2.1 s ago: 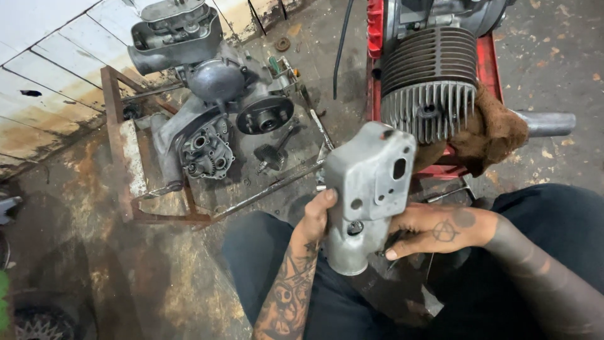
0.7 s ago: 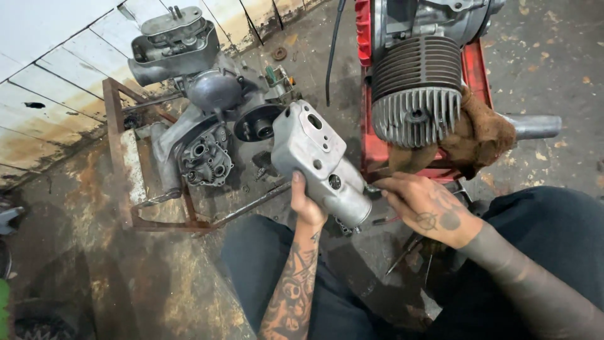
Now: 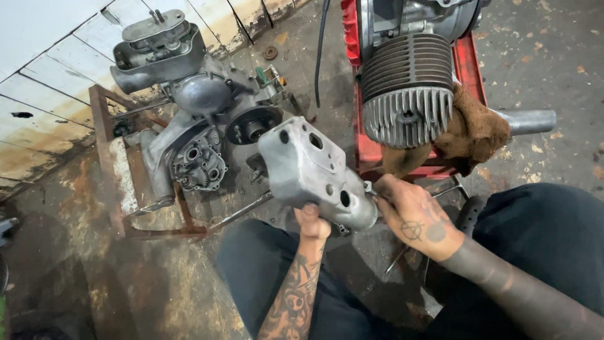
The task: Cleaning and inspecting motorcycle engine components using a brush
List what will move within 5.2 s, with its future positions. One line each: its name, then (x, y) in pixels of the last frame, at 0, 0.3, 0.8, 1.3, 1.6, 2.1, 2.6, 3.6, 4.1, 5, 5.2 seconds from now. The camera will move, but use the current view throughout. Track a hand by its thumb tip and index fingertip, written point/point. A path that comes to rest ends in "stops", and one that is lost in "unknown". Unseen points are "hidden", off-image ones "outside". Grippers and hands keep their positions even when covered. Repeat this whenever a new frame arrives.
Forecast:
silver aluminum carburetor air box: (312, 174) (303, 177) (298, 180) (290, 179) (297, 181) (302, 176) (309, 192) (288, 185) (304, 182) (291, 185) (296, 188)
small steel wrench: (379, 196) (374, 200) (369, 202) (362, 214) (366, 216) (374, 199) (376, 216) (362, 212) (369, 210) (367, 204) (369, 202)
left hand: (314, 197)/(318, 174) (309, 195)/(297, 169) (275, 207)/(283, 177) (239, 193)/(301, 153) (256, 183)/(311, 154) (292, 208)/(299, 186) (287, 210)/(296, 187) (252, 196)/(277, 169) (289, 213)/(295, 188) (281, 223)/(280, 188) (286, 223)/(305, 205)
right hand: (379, 203)/(374, 196) (367, 206)/(368, 195) (363, 195)/(356, 192) (352, 222)/(349, 211) (361, 226)/(356, 216) (374, 204)/(366, 197) (364, 210)/(364, 197) (355, 222)/(348, 218) (368, 209)/(370, 207) (361, 210)/(360, 195) (365, 197)/(359, 190)

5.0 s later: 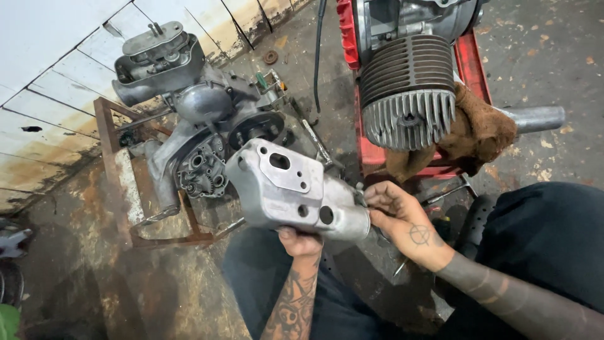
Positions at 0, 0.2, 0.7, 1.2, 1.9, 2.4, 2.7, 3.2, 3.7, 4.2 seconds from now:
silver aluminum carburetor air box: (293, 191) (299, 192) (305, 203) (290, 189) (282, 182) (286, 181) (301, 187) (306, 190) (310, 191) (318, 178)
small steel wrench: (371, 208) (373, 206) (370, 209) (367, 212) (361, 202) (364, 211) (374, 211) (375, 222) (372, 228) (374, 209)
left hand: (285, 230)/(282, 194) (290, 228)/(308, 209) (295, 230)/(297, 205) (269, 225)/(275, 179) (236, 203)/(281, 155) (238, 193)/(296, 153) (249, 198)/(312, 166) (259, 199)/(324, 169) (260, 196)/(330, 166) (311, 185)/(307, 160)
right hand: (365, 214)/(363, 198) (368, 201)/(362, 194) (369, 200)/(358, 199) (360, 198)/(350, 218) (354, 212)/(372, 225) (351, 221)/(364, 229) (364, 222)/(381, 216) (365, 240)/(369, 229) (367, 242)/(360, 228) (389, 212)/(392, 207)

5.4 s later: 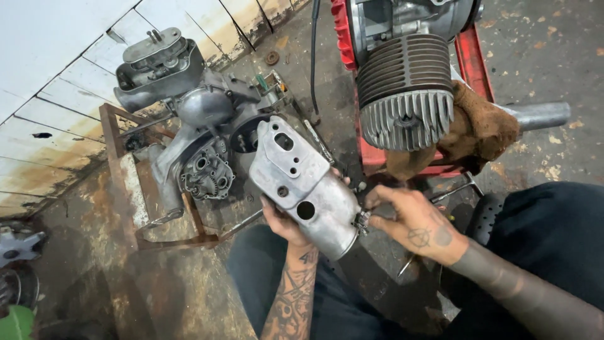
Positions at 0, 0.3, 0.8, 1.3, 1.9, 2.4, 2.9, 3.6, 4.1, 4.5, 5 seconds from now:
silver aluminum carburetor air box: (303, 185) (309, 183) (311, 177) (304, 189) (295, 188) (293, 192) (297, 192) (303, 185) (314, 180) (303, 187) (301, 186)
small steel wrench: (373, 212) (383, 203) (379, 201) (380, 209) (374, 209) (373, 206) (376, 210) (374, 200) (381, 199) (377, 204) (379, 206)
left hand: (266, 201)/(309, 158) (266, 197)/(321, 162) (297, 198)/(313, 182) (296, 226)/(295, 194) (276, 225)/(278, 194) (277, 228)/(284, 199) (291, 230)/(288, 197) (276, 201)/(293, 176) (308, 203)/(312, 187) (301, 226)/(298, 193) (286, 221)/(289, 185)
right hand: (372, 224)/(369, 210) (381, 208)/(389, 195) (385, 216)/(390, 194) (381, 220)/(387, 212) (371, 223)/(378, 213) (375, 209)/(364, 211) (374, 207)/(360, 203) (380, 201)/(368, 195) (384, 221)/(380, 189) (374, 209)/(370, 193) (381, 214)/(374, 207)

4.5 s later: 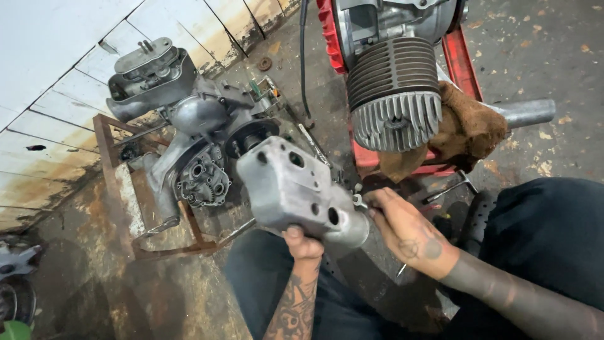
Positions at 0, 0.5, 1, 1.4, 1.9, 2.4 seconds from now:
silver aluminum carburetor air box: (297, 191) (294, 190) (297, 193) (295, 194) (303, 186) (311, 191)
small steel wrench: (369, 207) (372, 210) (367, 234) (362, 209) (372, 203) (370, 207)
left hand: (296, 229)/(292, 197) (280, 225)/(282, 190) (293, 230)/(296, 198) (275, 217)/(290, 196) (287, 217)/(296, 188) (308, 218)/(308, 195)
right hand: (366, 212)/(362, 196) (373, 217)/(367, 210) (368, 226)/(360, 210) (364, 218)/(356, 211) (384, 199)/(367, 193) (375, 220)/(366, 200)

